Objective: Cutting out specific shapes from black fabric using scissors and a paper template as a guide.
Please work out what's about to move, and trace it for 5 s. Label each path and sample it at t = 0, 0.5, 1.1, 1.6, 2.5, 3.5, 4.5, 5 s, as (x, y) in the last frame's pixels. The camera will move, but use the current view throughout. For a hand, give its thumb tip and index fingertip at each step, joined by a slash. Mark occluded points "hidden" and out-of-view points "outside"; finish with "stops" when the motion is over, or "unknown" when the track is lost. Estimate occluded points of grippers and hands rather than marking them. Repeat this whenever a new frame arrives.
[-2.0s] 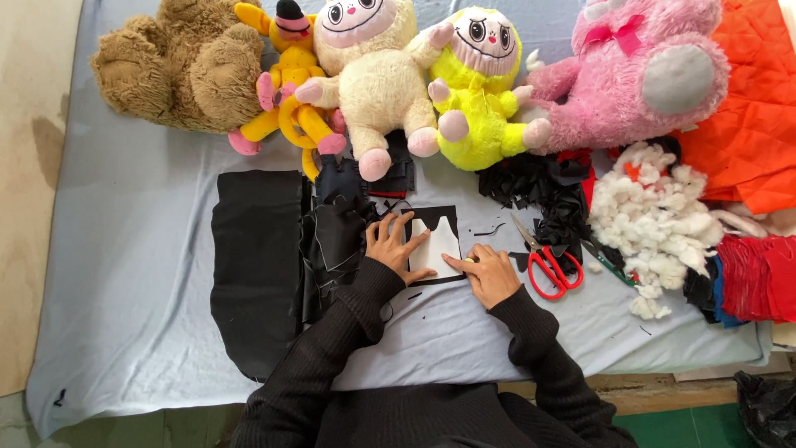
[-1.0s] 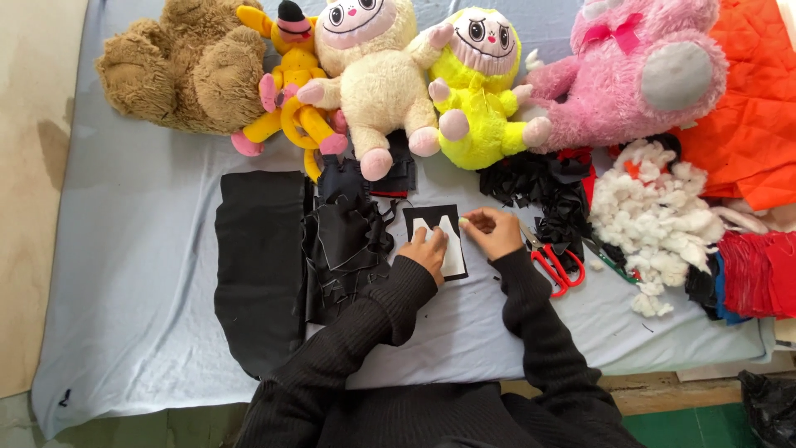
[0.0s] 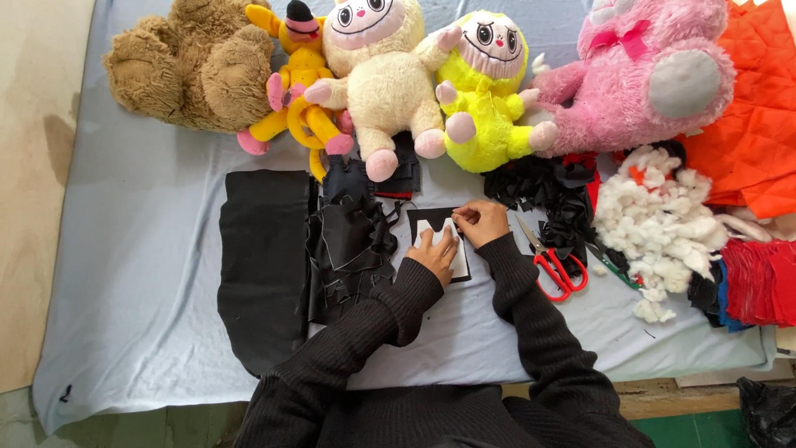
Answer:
small yellow tailor's chalk: (454, 217) (457, 221) (457, 224) (462, 235) (468, 262) (473, 230) (469, 271) (440, 219)
right hand: (456, 218)/(455, 212) (460, 225)/(459, 218) (457, 228)/(458, 222) (464, 238)/(463, 234) (469, 265)/(470, 261) (475, 234)/(474, 225) (474, 274)/(474, 269) (440, 221)/(441, 213)

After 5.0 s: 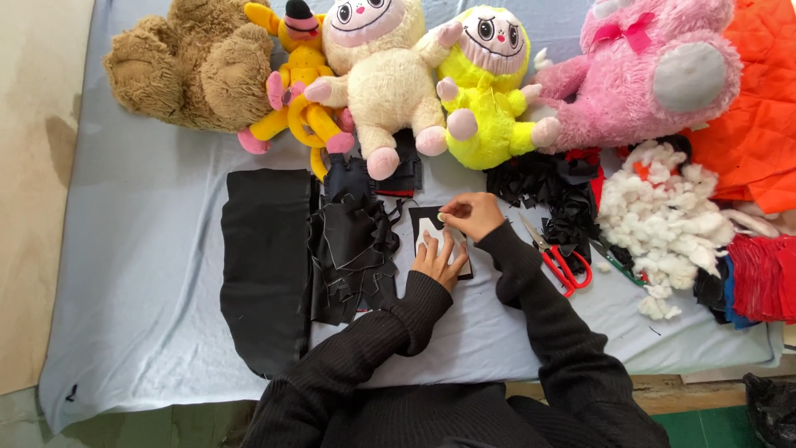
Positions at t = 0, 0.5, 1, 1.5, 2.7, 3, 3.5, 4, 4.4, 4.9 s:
right hand: (442, 219)/(443, 211) (433, 216)/(432, 211) (434, 220)/(434, 216) (438, 225)/(438, 223) (442, 226)/(443, 227) (448, 216)/(449, 218) (445, 221)/(446, 224) (448, 213)/(450, 213) (451, 213)/(452, 213) (458, 210)/(460, 207)

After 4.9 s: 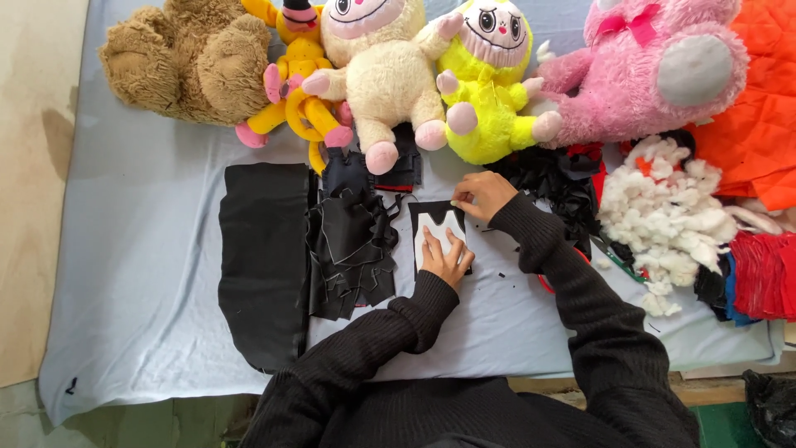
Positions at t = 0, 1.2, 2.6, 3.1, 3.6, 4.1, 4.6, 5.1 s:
small yellow tailor's chalk: (454, 204) (430, 210) hidden hidden hidden hidden hidden hidden
left hand: (447, 248)/(458, 245) (454, 248)/(460, 251) (456, 260)/(468, 240) (456, 264)/(465, 244) (455, 257)/(462, 252) stops
right hand: (457, 205)/(459, 203) (434, 213)/(436, 210) (417, 233)/(421, 236) (422, 215)/(420, 221) (427, 225)/(421, 222) (423, 224)/(421, 226) (420, 228)/(421, 233) (417, 207)/(421, 212)

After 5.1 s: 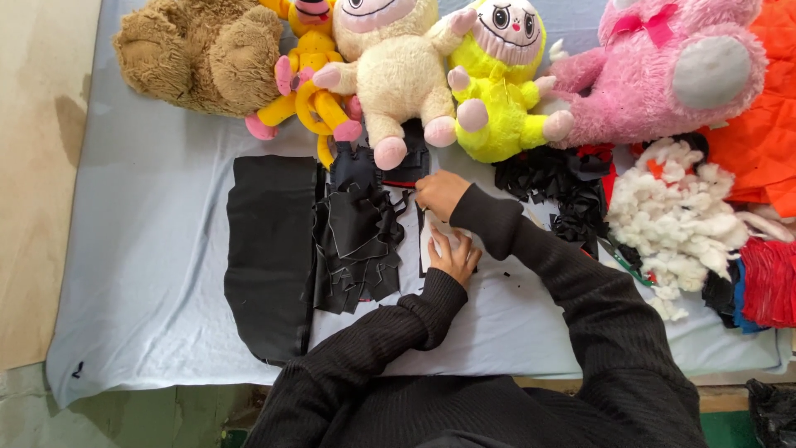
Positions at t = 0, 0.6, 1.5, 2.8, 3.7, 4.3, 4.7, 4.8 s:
small yellow tailor's chalk: hidden hidden hidden hidden hidden (452, 224) (482, 220) (482, 221)
left hand: (462, 251)/(469, 249) (461, 248)/(469, 251) (462, 251)/(468, 252) (448, 264)/(456, 255) (452, 271)/(471, 248) (463, 245)/(467, 245) (450, 241)/(456, 242) (449, 240)/(453, 243)
right hand: (424, 203)/(429, 208) (437, 209)/(434, 209) (426, 214)/(429, 217) (417, 235)/(424, 238) (421, 259)/(422, 265) (452, 227)/(450, 219) (481, 223)/(482, 216) (480, 225)/(481, 217)

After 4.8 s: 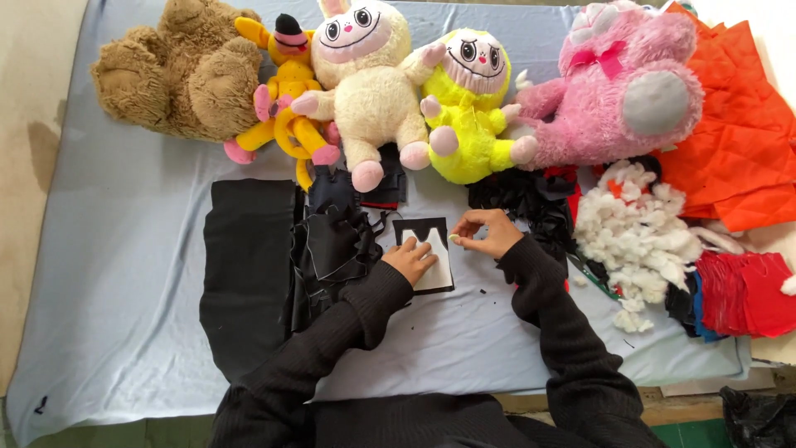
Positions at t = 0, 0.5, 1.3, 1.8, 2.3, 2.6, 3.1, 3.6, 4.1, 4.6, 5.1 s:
small yellow tailor's chalk: (455, 239) (452, 256) (452, 284) (450, 285) (448, 286) (446, 286) (449, 287) hidden hidden hidden hidden
left hand: (425, 258)/(429, 261) (416, 260)/(425, 260) (409, 273)/(427, 264) (408, 290)/(427, 267) (407, 290)/(428, 267) (406, 290)/(431, 266) (408, 278)/(430, 264) (406, 277)/(429, 262) (407, 270)/(429, 261) (416, 261)/(437, 257) (412, 266)/(432, 260)
right hand: (453, 243)/(454, 235) (452, 262)/(452, 254) (456, 286)/(457, 286) (421, 291)/(424, 291) (429, 292)/(431, 291) (448, 288)/(452, 289) (452, 289)/(454, 288) (414, 294)/(419, 292) (408, 285)/(411, 280) (399, 282)/(403, 280) (420, 284)/(421, 282)

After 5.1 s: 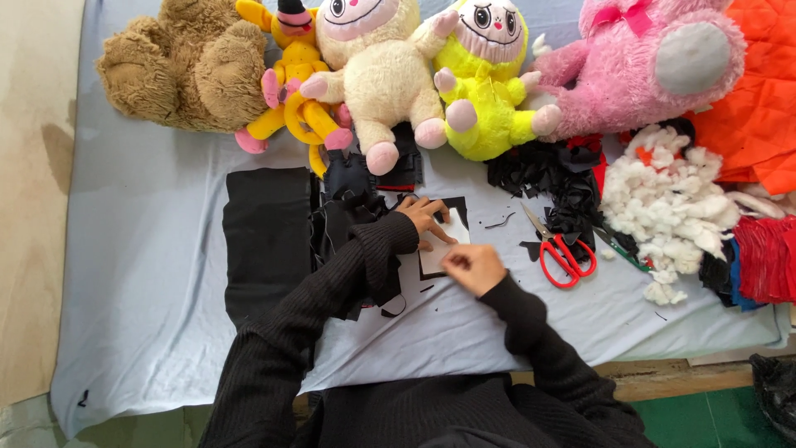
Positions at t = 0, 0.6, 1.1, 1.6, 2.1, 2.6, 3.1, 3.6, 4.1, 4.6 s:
white paper template: (444, 241) (453, 241) (455, 283) (438, 304) stops
small black fabric rectangle: (443, 236) (443, 236) (443, 236) (450, 239) (444, 243) (412, 220) (410, 223) (396, 219) stops
red-handled scissors: (555, 244) (551, 242) (550, 242) (559, 233) (536, 260) (466, 274) (455, 277) (446, 273) stops
left hand: (433, 247)/(454, 239) (448, 275)/(456, 230) (457, 303)/(466, 270) (437, 235)/(425, 227) (437, 243)/(458, 228) (413, 212)/(409, 188) (413, 215)/(411, 192) (420, 228)/(395, 187) stops
right hand: (442, 265)/(444, 263) (558, 257)/(566, 247) (556, 267)/(571, 253) (556, 255)/(574, 247) (510, 272)/(535, 245) (478, 298)/(440, 276) (464, 318)/(429, 287) (449, 288)/(426, 283) (447, 287)/(433, 287) (446, 287)/(434, 289)

